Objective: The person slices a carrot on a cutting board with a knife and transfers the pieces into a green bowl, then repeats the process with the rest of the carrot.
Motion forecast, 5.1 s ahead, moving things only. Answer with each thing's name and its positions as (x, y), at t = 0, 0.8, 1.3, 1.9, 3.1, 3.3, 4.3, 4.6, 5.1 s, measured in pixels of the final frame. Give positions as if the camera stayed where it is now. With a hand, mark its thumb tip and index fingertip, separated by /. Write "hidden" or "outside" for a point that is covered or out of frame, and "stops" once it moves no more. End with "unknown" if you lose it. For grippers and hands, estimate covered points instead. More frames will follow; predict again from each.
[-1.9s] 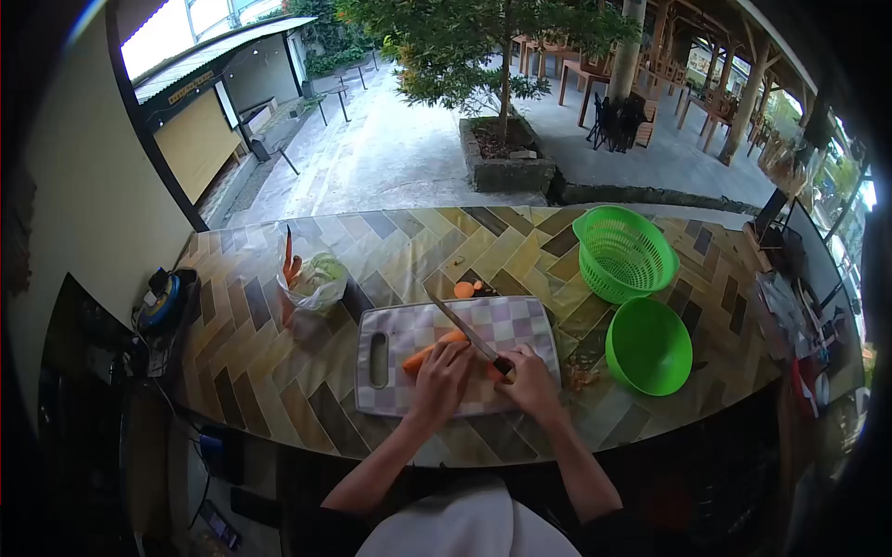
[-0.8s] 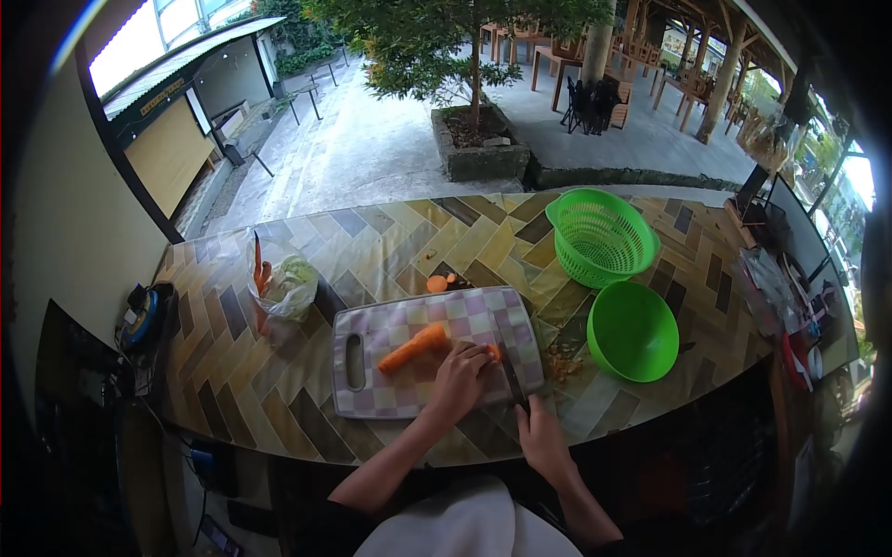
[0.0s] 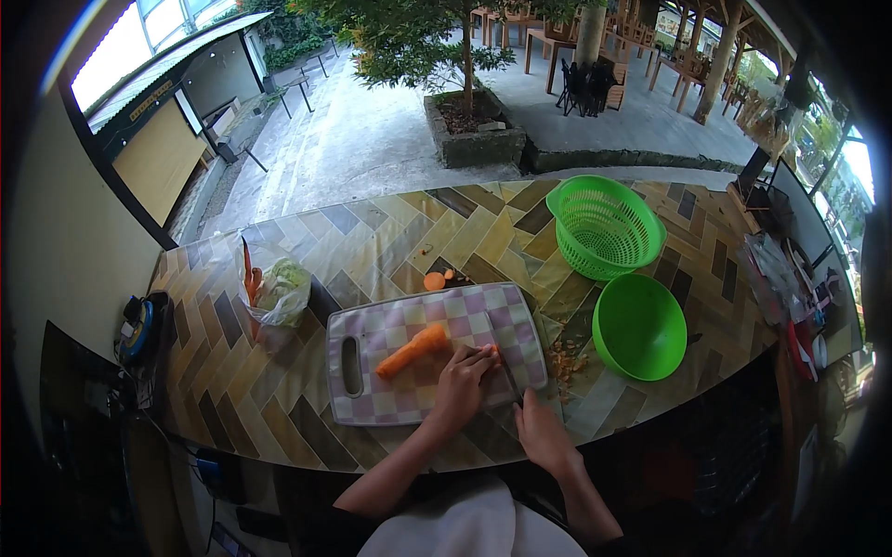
right hand: (513, 407)/(525, 401) (523, 421)/(538, 421) (516, 416)/(529, 415) (511, 414)/(523, 412) (527, 414)/(540, 403) (531, 417)/(543, 405) (533, 424)/(540, 421) (531, 429)/(541, 424) (526, 432)/(539, 429)

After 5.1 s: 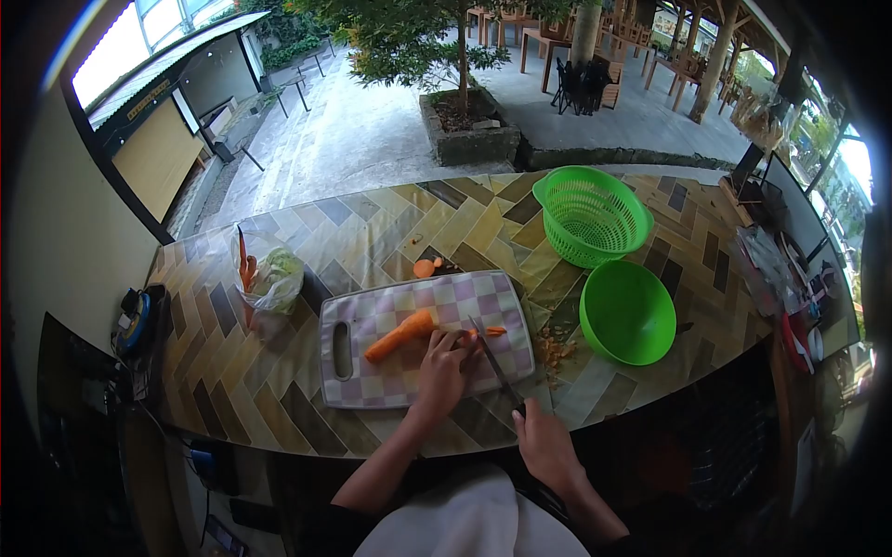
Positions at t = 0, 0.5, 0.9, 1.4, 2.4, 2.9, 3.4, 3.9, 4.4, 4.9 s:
right hand: (513, 415)/(526, 413) (512, 414)/(526, 411) (509, 413)/(522, 411) (509, 404)/(522, 400) (529, 414)/(545, 410) (523, 417)/(538, 413) (514, 409)/(527, 405) (517, 419)/(529, 414) (507, 408)/(521, 406) (504, 410)/(518, 405)

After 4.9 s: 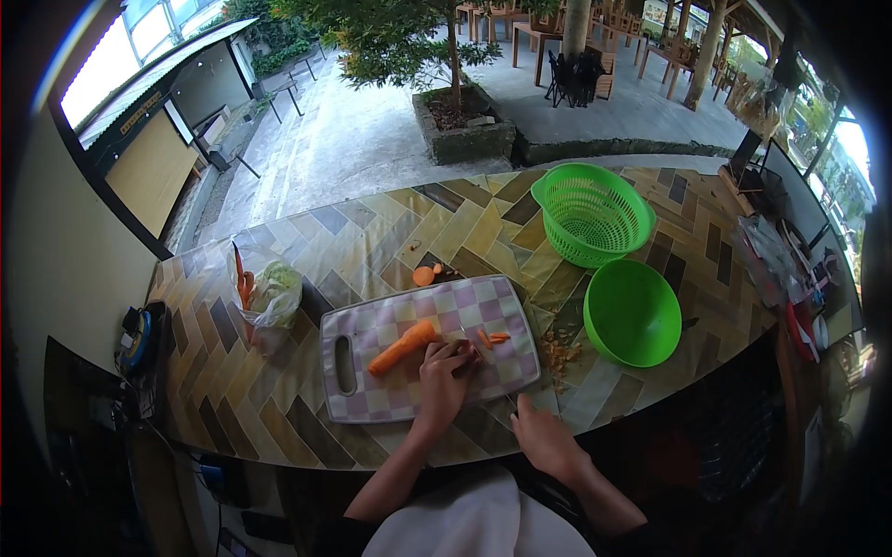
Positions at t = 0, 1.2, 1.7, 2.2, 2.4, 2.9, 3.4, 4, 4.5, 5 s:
kitchen knife with black handle: (492, 375) (493, 360) (491, 368) (484, 363) (473, 350) (503, 384) (485, 365) stops
right hand: (510, 418)/(524, 411) (514, 401)/(525, 395) (509, 410)/(522, 404) (503, 402)/(513, 395) (496, 392)/(505, 386) (527, 424)/(538, 418) (506, 406)/(521, 402) (503, 408)/(513, 401) (505, 406)/(516, 399) (500, 399)/(512, 395)

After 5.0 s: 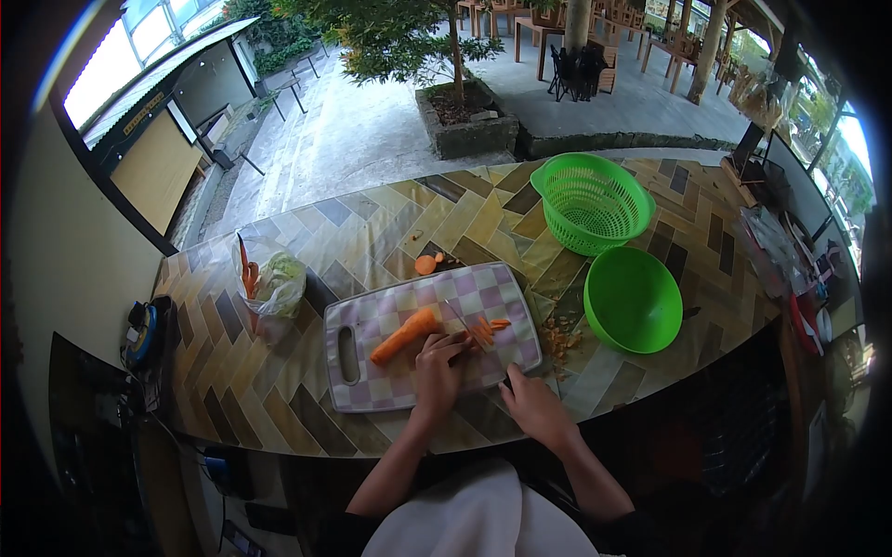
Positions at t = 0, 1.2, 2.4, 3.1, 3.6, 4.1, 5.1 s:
kitchen knife with black handle: (482, 347) (482, 348) (471, 340) (470, 346) (464, 334) (473, 342) (472, 338)
right hand: (501, 386)/(512, 381) (501, 383)/(514, 380) (493, 383)/(502, 376) stops

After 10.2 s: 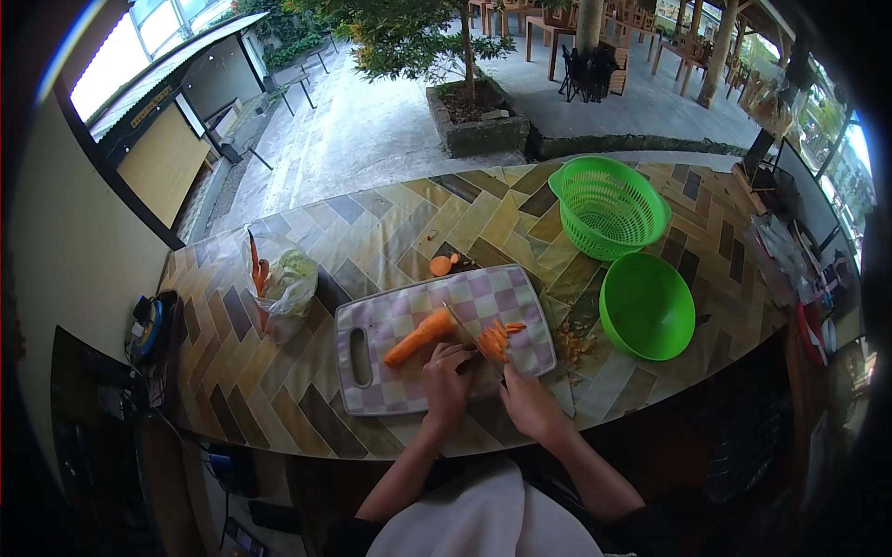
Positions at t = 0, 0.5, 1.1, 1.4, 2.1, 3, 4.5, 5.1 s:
kitchen knife with black handle: (479, 345) (486, 344) (478, 344) (477, 341) (480, 346) (477, 342) (519, 370) (515, 381)
left hand: (473, 361)/(472, 351) (477, 360)/(477, 349) (474, 361)/(473, 350) (473, 360)/(472, 351) (472, 361)/(474, 350) (473, 361)/(475, 350) (502, 363)/(506, 343) (504, 339)/(507, 331)
right hand: (499, 386)/(509, 378) (505, 380)/(517, 376) (498, 383)/(508, 375) (496, 381)/(509, 374) (498, 380)/(508, 375) (499, 380)/(511, 378) (535, 399)/(545, 377) (547, 413)/(558, 394)

